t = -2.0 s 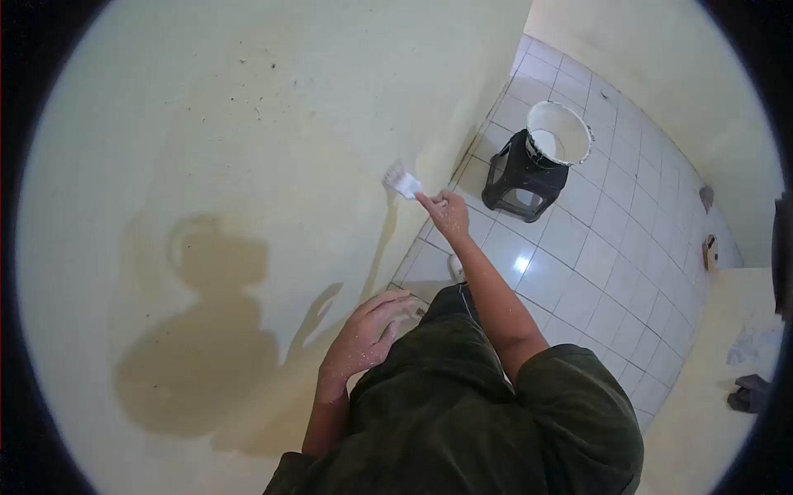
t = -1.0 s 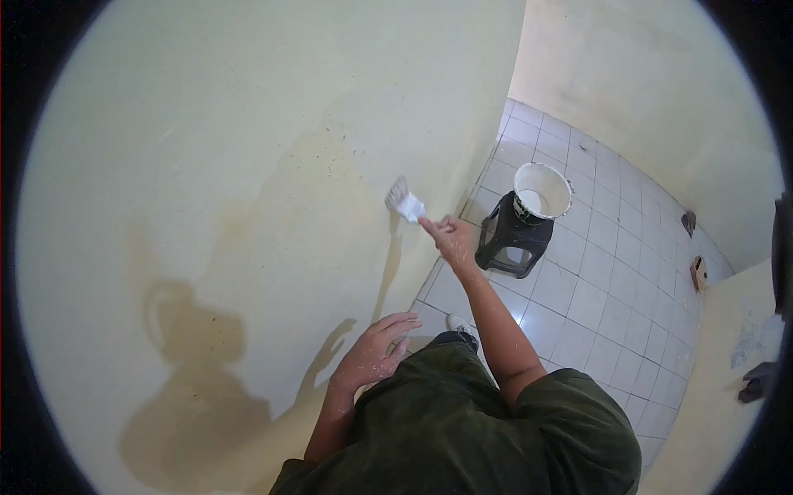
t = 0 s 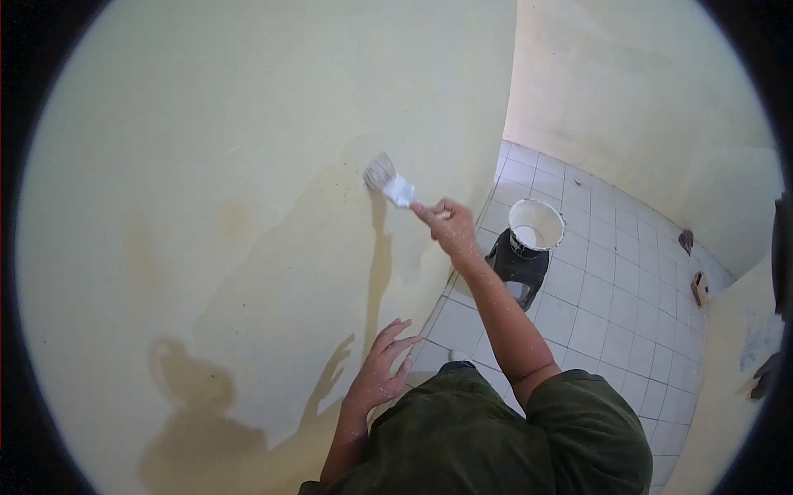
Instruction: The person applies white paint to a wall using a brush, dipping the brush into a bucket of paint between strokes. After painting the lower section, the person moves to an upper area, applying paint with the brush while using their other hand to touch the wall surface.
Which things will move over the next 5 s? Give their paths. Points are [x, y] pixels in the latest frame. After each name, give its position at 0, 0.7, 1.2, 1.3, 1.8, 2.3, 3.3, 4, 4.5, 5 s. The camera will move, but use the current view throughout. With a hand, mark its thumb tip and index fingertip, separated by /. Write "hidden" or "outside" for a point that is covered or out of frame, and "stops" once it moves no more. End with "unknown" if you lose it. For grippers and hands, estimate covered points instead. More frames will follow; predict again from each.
white paint brush: [395, 187] [414, 204] [408, 236] [415, 266] [420, 173] [433, 288] [436, 274] [434, 268] [444, 210] [532, 283]
left hand: [409, 363]/[420, 340] [415, 368]/[429, 345] [402, 366]/[407, 334] [401, 366]/[405, 334] [407, 358]/[412, 325] [412, 332]/[417, 302] [438, 298]/[440, 276] [477, 290]/[477, 267] [498, 312]/[494, 288] [577, 354]/[575, 328]
right hand: [414, 206]/[429, 224] [430, 215]/[445, 228] [418, 252]/[428, 266] [423, 276]/[436, 286] [439, 193]/[446, 216] [437, 290]/[453, 297] [442, 277]/[453, 288] [442, 273]/[453, 279] [458, 218]/[468, 232] [546, 288]/[558, 293]

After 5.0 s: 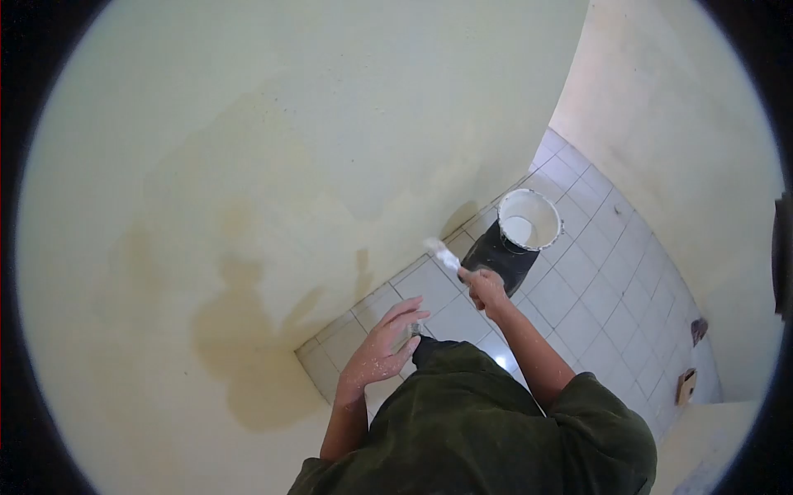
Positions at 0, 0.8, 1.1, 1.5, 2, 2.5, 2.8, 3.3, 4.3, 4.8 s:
white paint brush: [446, 257] [480, 293] [512, 248] [548, 219] [546, 229] [528, 231] [525, 234] [522, 233] [546, 240] [551, 235]
left hand: [416, 343]/[428, 315] [442, 381]/[449, 356] [486, 332]/[493, 308] [534, 257]/[540, 240] [554, 225]/[557, 214] [538, 229]/[540, 218] [540, 227]/[542, 218] [538, 223]/[540, 214] [552, 218]/[555, 207] [555, 226]/[558, 215]
right hand: [460, 271]/[473, 283] [495, 305]/[508, 314] [524, 264]/[530, 273] [554, 231]/[560, 239] [550, 232]/[550, 239] [531, 233]/[532, 239] [527, 232]/[528, 238] [523, 230]/[525, 237] [548, 247]/[547, 245] [553, 240]/[550, 241]

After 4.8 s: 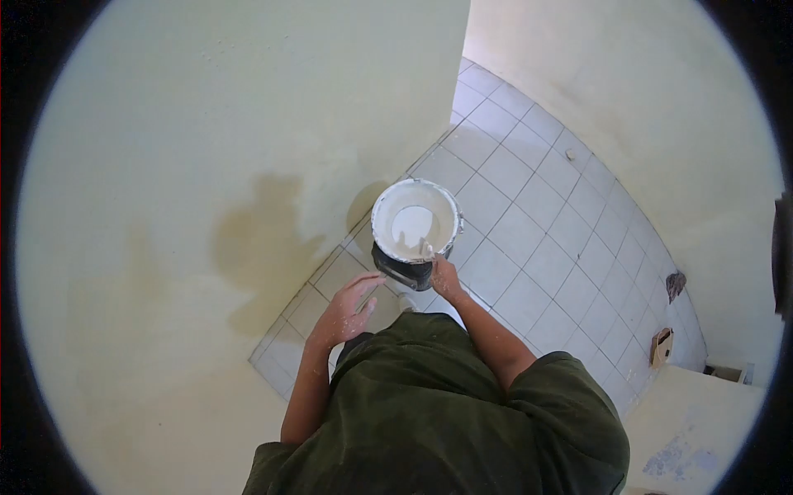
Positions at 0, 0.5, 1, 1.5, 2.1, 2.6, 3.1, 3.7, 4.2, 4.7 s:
white paint brush: [431, 251] [418, 247] [354, 210] [217, 175] hidden hidden hidden hidden hidden hidden
left hand: [374, 301]/[383, 279] [328, 264]/[337, 236] [290, 296]/[292, 270] [102, 320]/[85, 296] unknown
right hand: [433, 258]/[432, 258] [421, 262]/[418, 265] [364, 246]/[366, 243] [245, 205]/[251, 202] unknown

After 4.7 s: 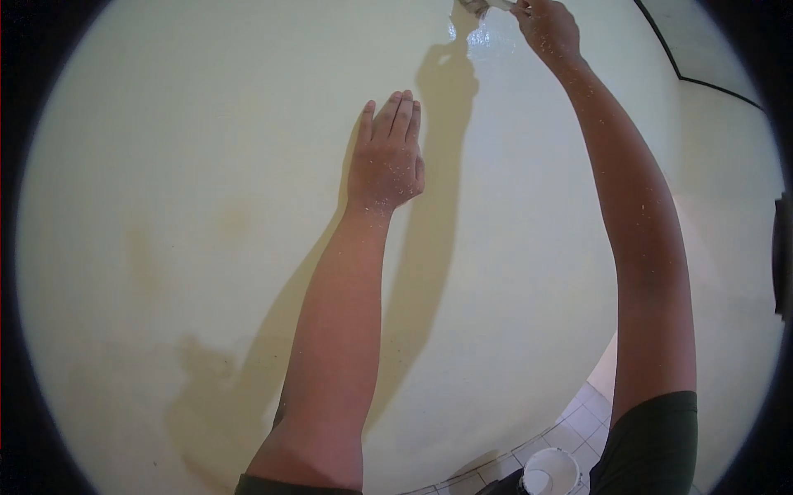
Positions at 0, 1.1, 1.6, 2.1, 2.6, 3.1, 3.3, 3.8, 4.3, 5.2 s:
white paint brush: [486, 5] [504, 188] [510, 91] [482, 28] outside [492, 16] [496, 54] [516, 115] [492, 0] [505, 82]
right hand: [517, 6]/[522, 14] [534, 192]/[540, 182] [551, 89]/[553, 83] [518, 41]/[523, 37] [521, 9]/[529, 9] [520, 31]/[526, 29] [526, 66]/[532, 61] [553, 109]/[563, 105] [513, 9]/[528, 14] [536, 97]/[547, 95]

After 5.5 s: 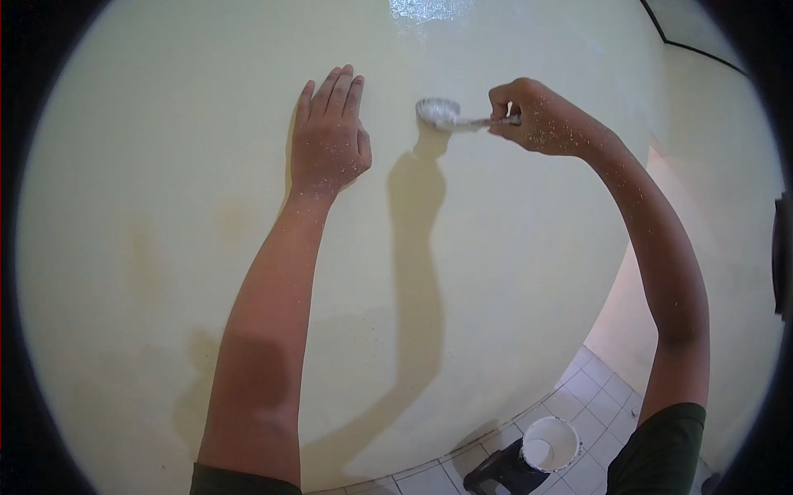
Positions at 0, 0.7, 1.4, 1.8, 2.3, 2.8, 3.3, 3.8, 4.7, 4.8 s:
white paint brush: [452, 118] [440, 53] outside [423, 73] [456, 136] outside outside [412, 50] [432, 126] [436, 126]
right hand: [495, 129]/[509, 122] [461, 24]/[474, 15] outside [460, 75]/[471, 68] [484, 118]/[489, 107] outside outside [438, 50]/[461, 44] [462, 117]/[478, 106] [466, 113]/[482, 104]

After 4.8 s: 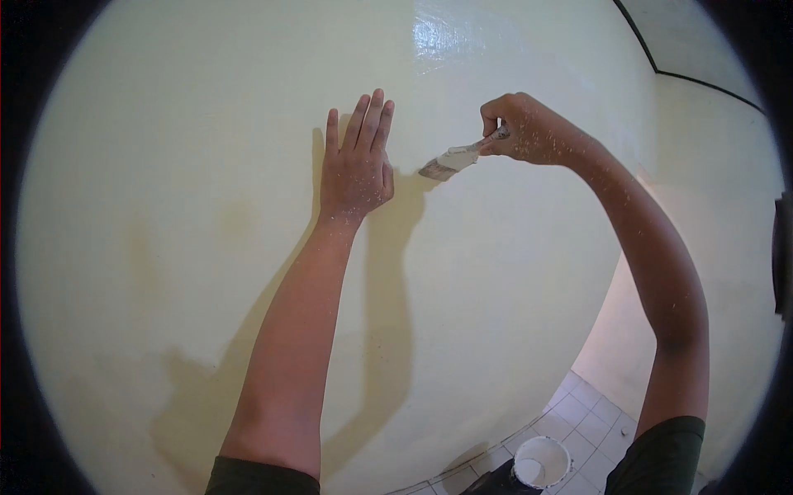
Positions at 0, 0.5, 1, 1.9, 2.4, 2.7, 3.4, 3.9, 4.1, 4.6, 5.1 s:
white paint brush: [456, 158] [451, 154] [451, 153] [448, 62] outside [444, 74] [456, 158] [450, 157] [478, 145] [489, 79] [464, 9]
left hand: [375, 156]/[389, 102] [385, 163]/[420, 120] [415, 29]/outside [375, 114]/[381, 73] [372, 114]/[375, 79] [371, 114]/[376, 77] [371, 109]/[377, 69] [373, 21]/outside [365, 25]/outside unknown
right hand: [485, 149]/[499, 141] [480, 151]/[493, 144] [485, 155]/[495, 145] [474, 43]/[492, 46] outside [470, 77]/[490, 71] [493, 166]/[505, 161] [492, 173]/[505, 168] [505, 139]/[518, 132] [524, 79]/[537, 77] outside

